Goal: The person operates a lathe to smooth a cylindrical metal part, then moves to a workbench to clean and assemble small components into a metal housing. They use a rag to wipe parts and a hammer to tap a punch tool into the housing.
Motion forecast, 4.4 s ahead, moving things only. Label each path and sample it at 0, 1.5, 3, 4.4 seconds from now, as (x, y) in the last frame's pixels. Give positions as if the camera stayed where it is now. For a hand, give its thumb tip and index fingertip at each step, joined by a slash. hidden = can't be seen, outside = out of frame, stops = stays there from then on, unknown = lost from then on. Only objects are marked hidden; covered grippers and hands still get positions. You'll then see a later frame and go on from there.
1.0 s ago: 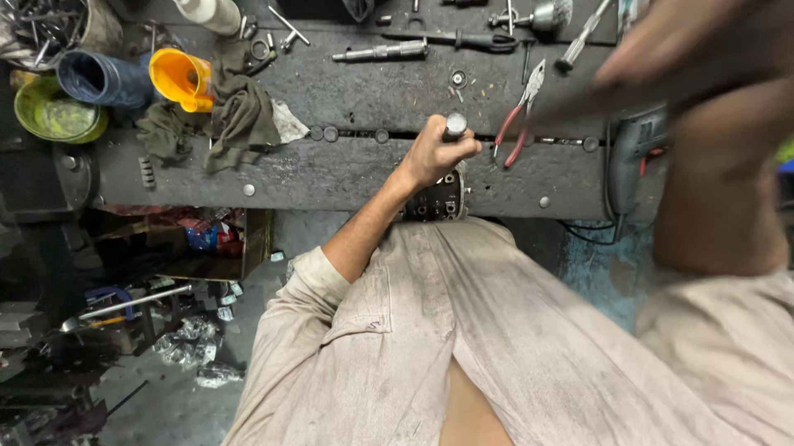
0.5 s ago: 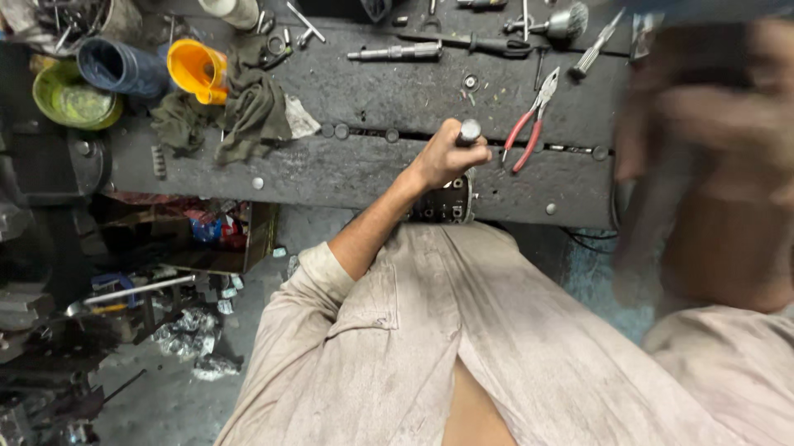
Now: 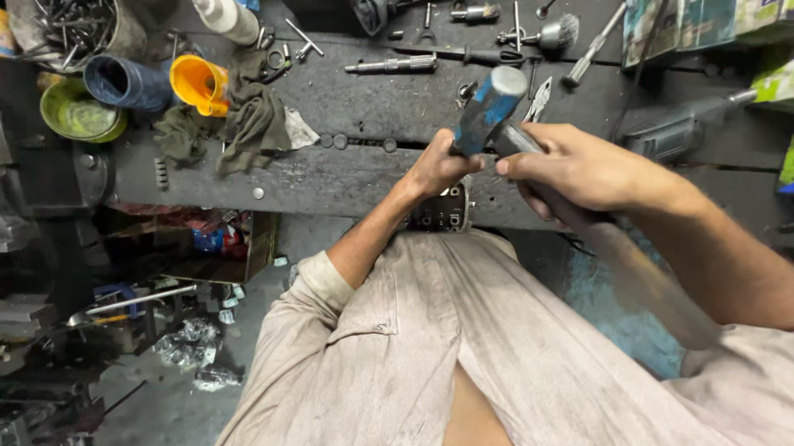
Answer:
blue-headed hammer with wooden handle: (558, 198) (547, 216) (645, 99) (707, 182)
left hand: (480, 161)/(463, 166) (488, 158)/(482, 156) (484, 157)/(464, 163) (485, 163)/(460, 165)
right hand: (500, 165)/(497, 171) (486, 185)/(493, 194) (572, 108)/(572, 87) (651, 121)/(639, 114)

